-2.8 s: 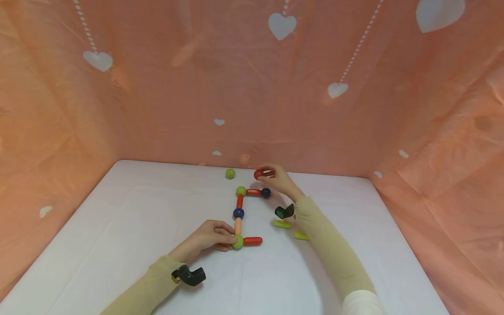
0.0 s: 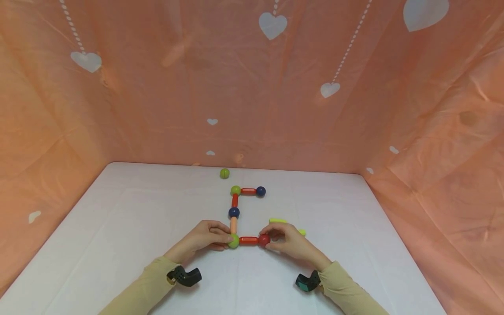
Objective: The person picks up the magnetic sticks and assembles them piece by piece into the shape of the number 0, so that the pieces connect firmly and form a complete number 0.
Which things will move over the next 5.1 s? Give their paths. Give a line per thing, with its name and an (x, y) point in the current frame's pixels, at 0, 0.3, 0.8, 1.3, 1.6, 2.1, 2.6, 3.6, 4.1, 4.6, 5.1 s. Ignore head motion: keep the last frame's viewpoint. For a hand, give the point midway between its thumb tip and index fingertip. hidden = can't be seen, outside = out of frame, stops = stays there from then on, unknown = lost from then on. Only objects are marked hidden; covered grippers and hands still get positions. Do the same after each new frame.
yellow-green magnetic stick: (302, 233) (302, 233) (302, 233) (299, 234) (298, 236) (295, 219) (272, 219) (264, 223) stops
left hand: (230, 236) (230, 235) (230, 235) (230, 235) (230, 235) (229, 235) (229, 235) (230, 235) (230, 236) (230, 236) (226, 226)
right hand: (260, 241) (261, 241) (286, 230) (293, 234) (289, 237) (288, 220) (269, 216) (260, 219) (262, 223) stops

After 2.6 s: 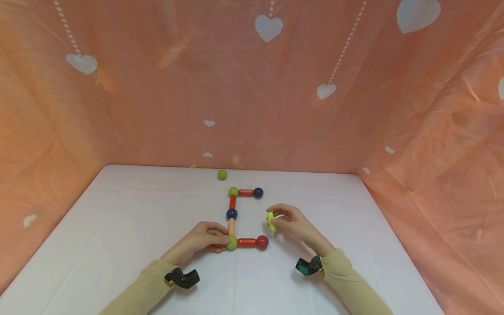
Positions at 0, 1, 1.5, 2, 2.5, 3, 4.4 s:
yellow-green magnetic stick: (270, 220) (262, 225) stops
left hand: (227, 237) (228, 237) (228, 237) (228, 237) (224, 228) (216, 181) (216, 181)
right hand: (266, 216) (258, 220) (259, 224) stops

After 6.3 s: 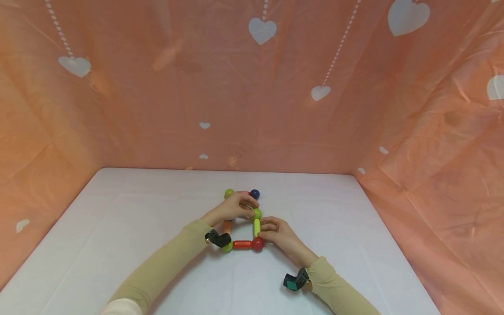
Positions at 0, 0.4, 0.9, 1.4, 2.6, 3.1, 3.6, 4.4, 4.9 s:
yellow-green magnetic stick: hidden (269, 221) (269, 221) (269, 221) (271, 221) (274, 221) (273, 215) (256, 200) (254, 203)
left hand: (254, 211) (253, 208) (248, 203) (220, 204) (224, 213) stops
right hand: (256, 228) (256, 227) (256, 223) (256, 224) (269, 215) (271, 219) (266, 213) (253, 197) (253, 200)

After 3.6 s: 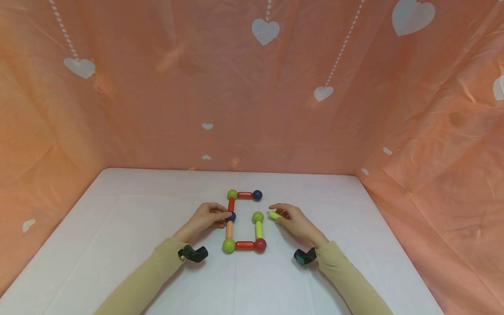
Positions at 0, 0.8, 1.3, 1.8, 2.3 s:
yellow-green magnetic stick: (276, 215) (259, 201) (257, 204) stops
right hand: (269, 214) (255, 198) (256, 201) (255, 204) (257, 207)

